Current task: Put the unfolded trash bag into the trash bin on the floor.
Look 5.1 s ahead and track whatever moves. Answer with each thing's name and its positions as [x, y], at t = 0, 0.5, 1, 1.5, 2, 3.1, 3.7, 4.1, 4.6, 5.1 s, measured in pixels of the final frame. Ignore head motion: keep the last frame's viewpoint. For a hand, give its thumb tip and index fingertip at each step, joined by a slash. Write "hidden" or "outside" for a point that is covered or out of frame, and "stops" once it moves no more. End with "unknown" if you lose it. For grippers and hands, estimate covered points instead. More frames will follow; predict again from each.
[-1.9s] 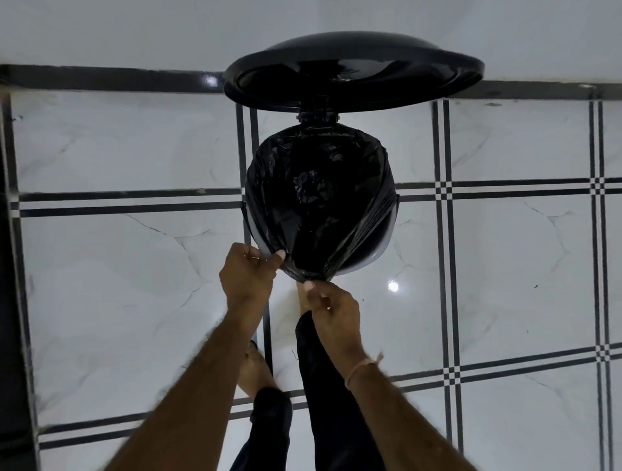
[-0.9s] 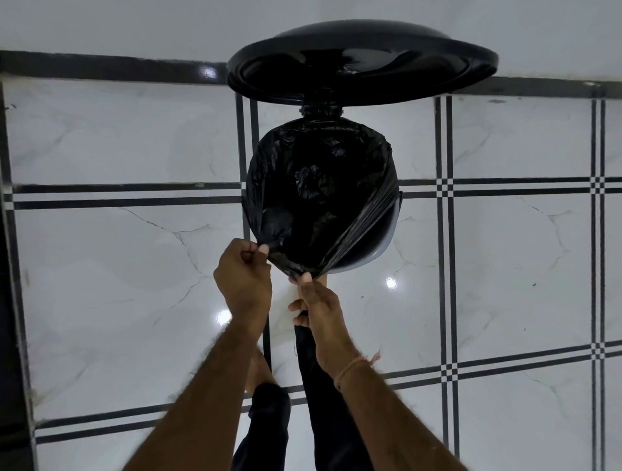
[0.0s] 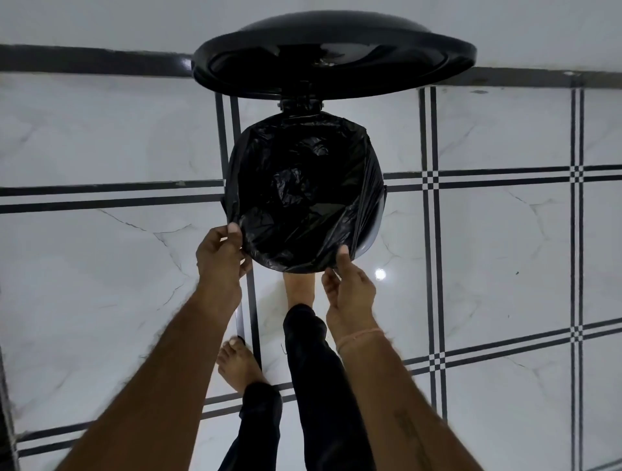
left hand: [235, 223]/[241, 231] [236, 225]/[241, 233] [233, 225]/[246, 230] [233, 227]/[245, 231] [233, 227]/[245, 231] [267, 255]/[274, 257] [268, 250]/[272, 252] [260, 240]/[269, 242] [236, 215]/[250, 224] [226, 201]/[242, 215]
right hand: [338, 252]/[333, 266] [371, 246]/[359, 264] [390, 213]/[379, 227] [385, 217]/[382, 232] [369, 215]/[373, 220] [385, 241]/[367, 244] [376, 232]/[359, 232] [371, 230]/[361, 228] [384, 210]/[373, 216] [392, 199]/[385, 211]

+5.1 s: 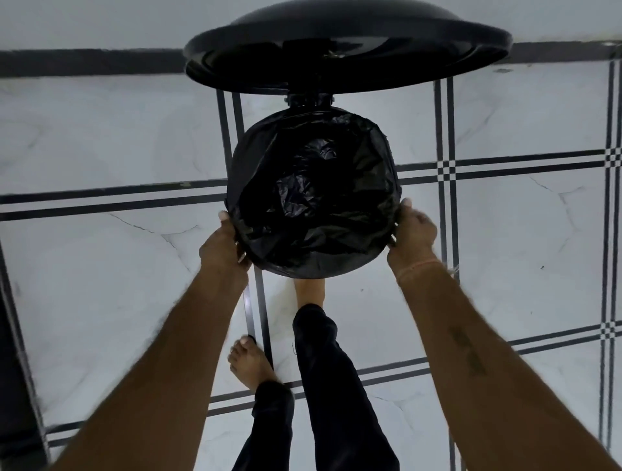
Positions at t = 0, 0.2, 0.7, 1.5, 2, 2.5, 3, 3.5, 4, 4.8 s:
left hand: [226, 206]/[244, 220] [230, 180]/[240, 194] [234, 132]/[248, 150] [240, 115]/[261, 133] [235, 138]/[248, 136] [235, 136]/[249, 146] [235, 138]/[251, 149] [237, 138]/[246, 158] stops
right hand: [403, 197]/[395, 210] [391, 170]/[385, 186] [390, 127]/[374, 151] [387, 122]/[385, 135] [270, 178]/[272, 164] [299, 182]/[293, 172] [261, 203]/[274, 201] [275, 165]/[281, 155] [306, 153]/[314, 149] [310, 182]/[312, 180]

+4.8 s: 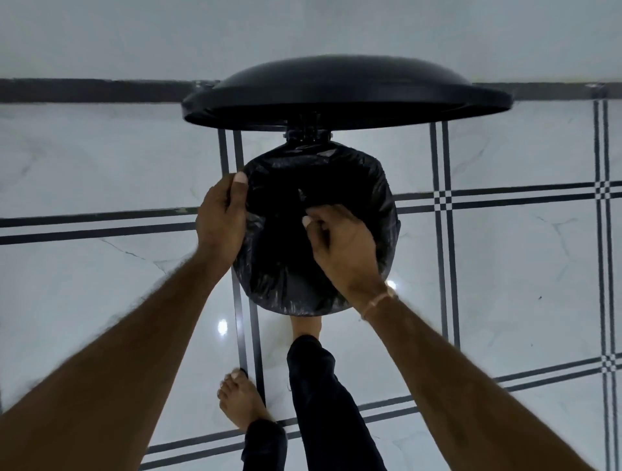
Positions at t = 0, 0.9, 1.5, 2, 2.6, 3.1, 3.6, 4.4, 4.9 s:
left hand: [237, 171]/[249, 192] [268, 154]/[266, 166] [231, 177]/[250, 198] [241, 213]/[239, 218] [229, 205]/[238, 216] [215, 221]/[233, 232] [215, 239]/[241, 246] [251, 293]/[270, 284] [282, 301]/[295, 297]
right hand: [310, 218]/[311, 214] [354, 159]/[353, 168] [385, 173]/[368, 190] [382, 190]/[370, 203] [392, 190]/[373, 207] [404, 220]/[402, 239] [402, 234]/[378, 245] [378, 275]/[360, 275] [352, 294]/[327, 294]

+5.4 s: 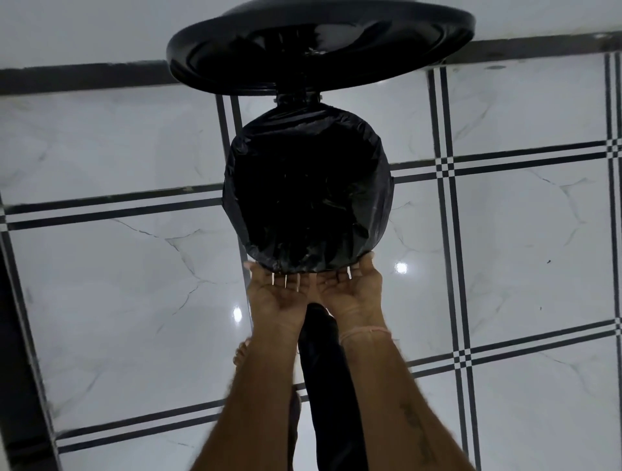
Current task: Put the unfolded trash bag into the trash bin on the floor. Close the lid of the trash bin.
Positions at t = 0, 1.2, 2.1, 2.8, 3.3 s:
black trash bag: [308, 188] [307, 187] [312, 215] hidden hidden
black trash bin lid: [321, 45] [321, 45] [309, 109] [305, 183] [301, 191]
left hand: [258, 252]/[278, 251] [227, 223]/[245, 223] [241, 88]/[230, 109] [288, 230]/[227, 192] [281, 235]/[220, 196]
right hand: [362, 245]/[342, 246] [390, 213]/[371, 209] [401, 52]/[396, 72] [338, 212]/[381, 173] [335, 222]/[377, 183]

